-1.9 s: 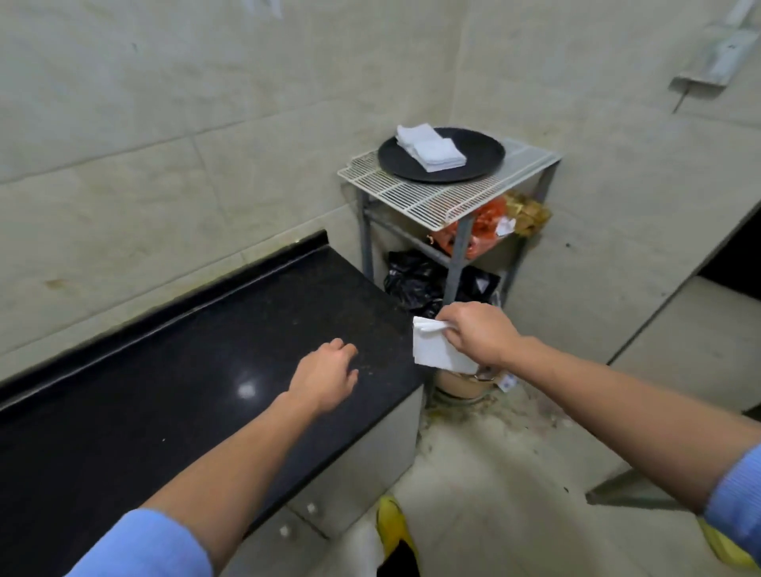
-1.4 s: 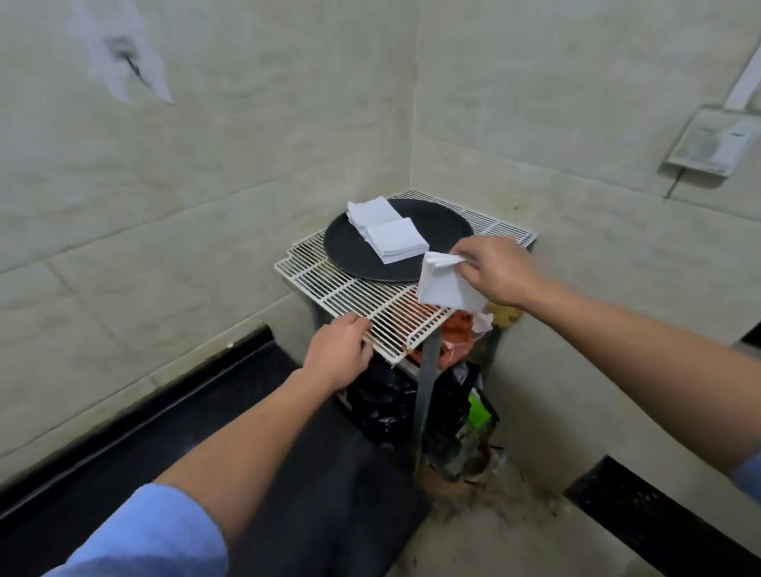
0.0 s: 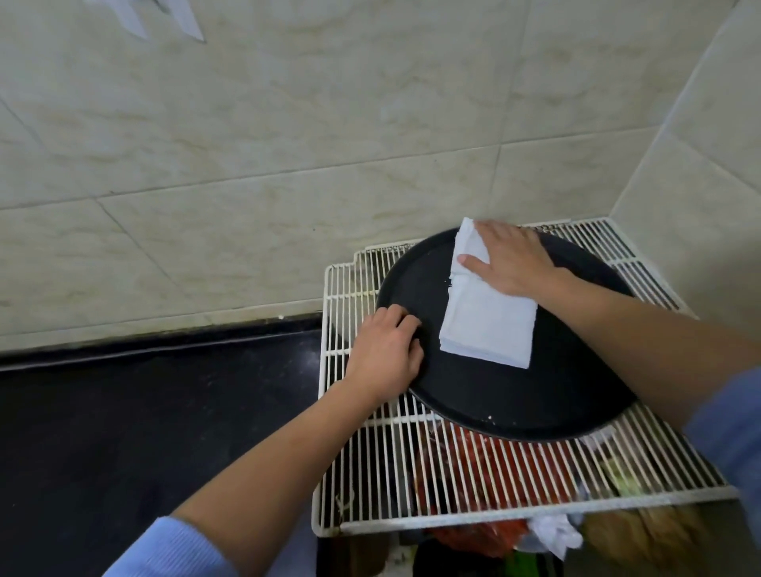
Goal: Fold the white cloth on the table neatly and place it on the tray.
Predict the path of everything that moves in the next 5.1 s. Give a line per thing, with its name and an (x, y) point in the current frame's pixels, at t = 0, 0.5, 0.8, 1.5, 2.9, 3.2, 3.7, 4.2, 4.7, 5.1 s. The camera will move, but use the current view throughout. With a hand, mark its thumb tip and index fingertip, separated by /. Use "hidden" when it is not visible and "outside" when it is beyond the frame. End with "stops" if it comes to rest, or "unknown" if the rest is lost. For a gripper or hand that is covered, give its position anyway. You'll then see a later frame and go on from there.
white cloth: (478, 252) (489, 240) (489, 240) hidden hidden hidden hidden hidden hidden hidden
left hand: (416, 340)/(414, 328) (289, 366)/(289, 352) (3, 556)/(12, 535) outside unknown
right hand: (463, 257)/(481, 224) (364, 254)/(370, 244) (88, 423)/(107, 413) outside unknown

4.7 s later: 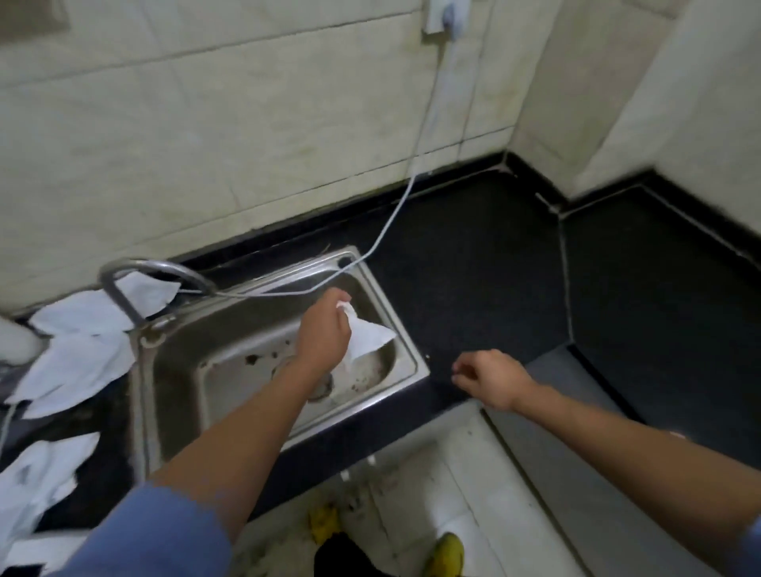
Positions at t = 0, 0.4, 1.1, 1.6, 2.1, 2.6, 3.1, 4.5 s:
white cloth: (361, 335) (501, 299) (479, 297) (477, 307) (484, 301) (468, 278) (467, 272) (487, 286)
left hand: (337, 309)/(348, 299) (477, 268)/(488, 263) (467, 287)/(459, 292) (452, 319)/(452, 319) (465, 277)/(464, 276) (427, 263)/(426, 259) (457, 336)/(458, 323) (443, 271)/(444, 271)
right hand: (453, 377)/(453, 373) (558, 353)/(556, 352) (513, 287)/(519, 288) (522, 306)/(514, 304) (528, 288)/(520, 280) (502, 246)/(507, 236) (491, 255)/(504, 257) (524, 267)/(524, 267)

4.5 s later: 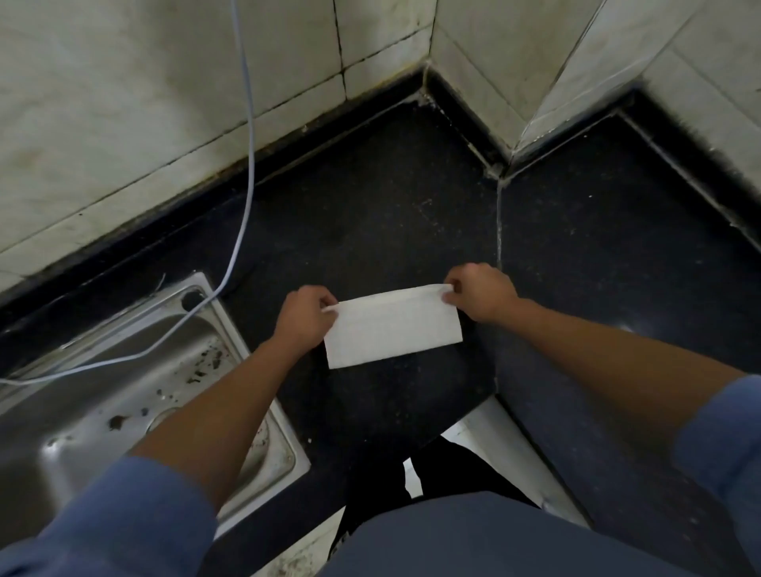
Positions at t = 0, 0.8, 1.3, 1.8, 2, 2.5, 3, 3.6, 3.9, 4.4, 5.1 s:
white cloth: (392, 326) (387, 323) (387, 324) (348, 336) (352, 333) (360, 329) (356, 335) (370, 342) (406, 419) outside outside
left hand: (330, 312)/(334, 307) (346, 378)/(343, 379) (339, 358)/(339, 330) (287, 376)/(280, 356) (288, 380)/(282, 361) (343, 348)/(345, 316) (313, 388)/(303, 360) (272, 385)/(271, 358) (282, 390)/(290, 360) (590, 570)/(599, 538) outside
right hand: (445, 293)/(446, 288) (453, 343)/(463, 347) (441, 312)/(449, 304) (347, 330)/(353, 331) (328, 342)/(342, 341) (386, 344)/(381, 300) (354, 324)/(350, 291) (363, 336)/(377, 324) (404, 372)/(425, 379) outside outside

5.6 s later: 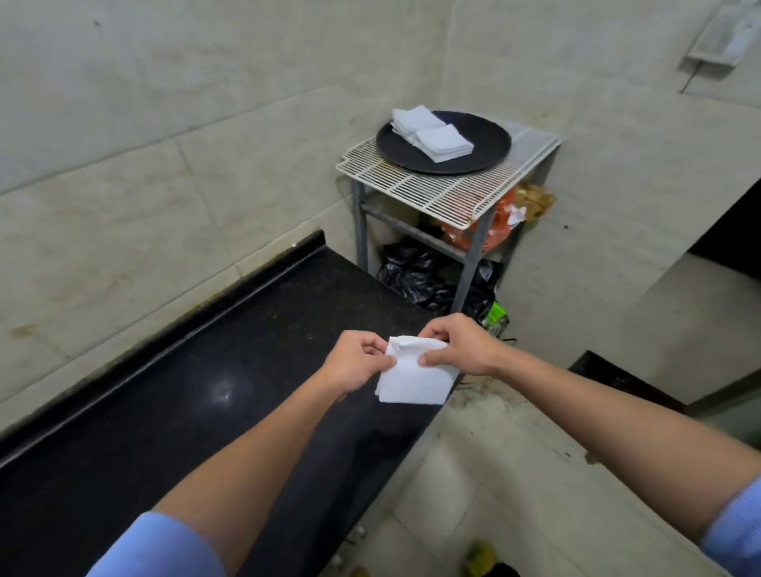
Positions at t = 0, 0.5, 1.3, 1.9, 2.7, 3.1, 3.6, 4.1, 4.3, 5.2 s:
white cloth: (415, 372) (497, 243) (473, 121) (448, 129) (461, 125) hidden hidden hidden hidden hidden
left hand: (393, 363)/(391, 359) (468, 243)/(467, 242) (446, 118)/(442, 113) (427, 131)/(419, 124) (375, 199)/(366, 201) (296, 513)/(283, 515) outside unknown
right hand: (418, 363)/(418, 350) (510, 236)/(516, 227) (472, 102)/(465, 96) (449, 127)/(444, 115) (397, 152)/(388, 153) (317, 370)/(299, 370) outside unknown

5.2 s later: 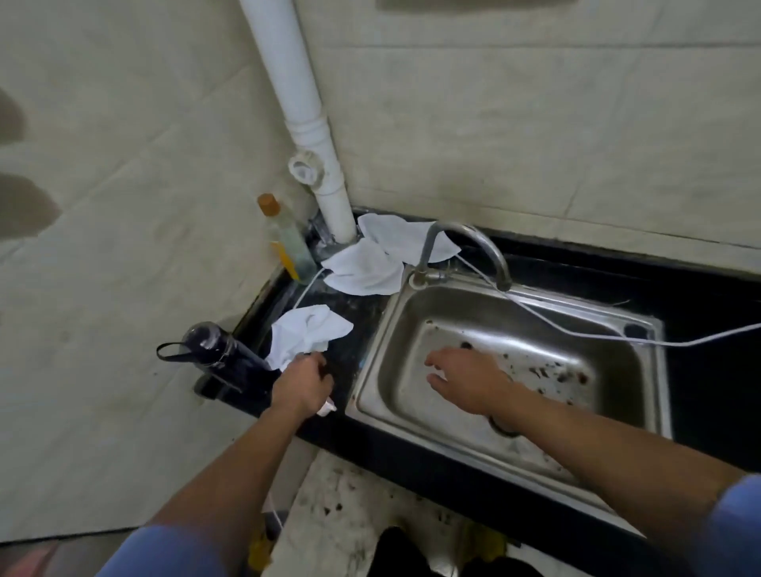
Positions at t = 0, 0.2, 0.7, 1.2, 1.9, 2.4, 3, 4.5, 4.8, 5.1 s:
white cloth: (306, 332) (313, 321) (340, 311) (499, 355) outside outside outside outside outside outside
left hand: (327, 376)/(323, 369) (313, 345)/(304, 327) (332, 312)/(325, 310) (493, 357)/(489, 346) outside outside (715, 531)/(729, 528) outside outside outside
right hand: (428, 372)/(425, 356) (425, 362)/(425, 350) (427, 354)/(432, 346) (585, 459)/(589, 442) outside outside outside outside outside outside

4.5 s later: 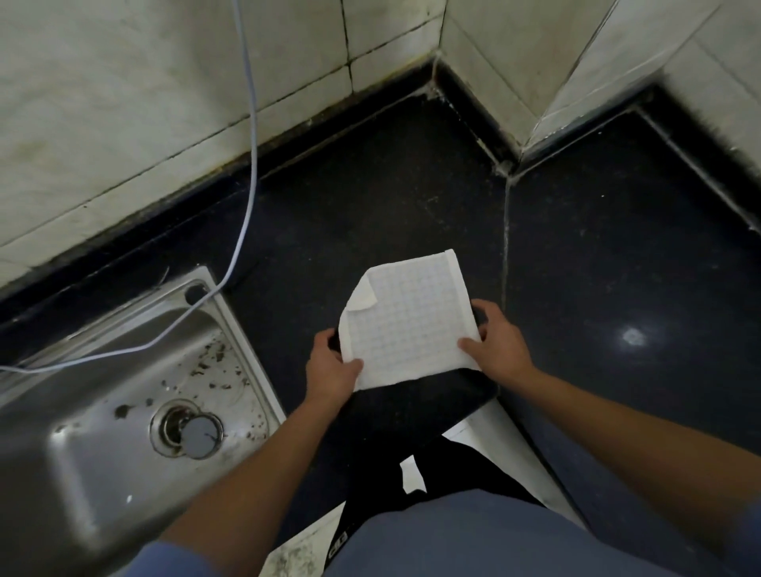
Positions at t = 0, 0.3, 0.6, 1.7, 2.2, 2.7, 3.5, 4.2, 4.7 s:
white cloth: (408, 321) (414, 342) (407, 339) (414, 346) (413, 330) (408, 326) (412, 325) (374, 337) (377, 337)
left hand: (361, 363)/(333, 332) (345, 355)/(340, 335) (353, 340)/(349, 309) (374, 413)/(377, 411) (349, 332)/(347, 328) (360, 335)/(361, 321) (351, 359)/(358, 335) (293, 389)/(293, 369) (357, 356)/(358, 328)
right hand: (460, 339)/(473, 304) (469, 341)/(472, 315) (443, 322)/(432, 298) (474, 381)/(481, 381) (467, 288)/(463, 281) (452, 301)/(446, 288) (461, 302)/(471, 293) (346, 343)/(361, 328) (400, 344)/(393, 304)

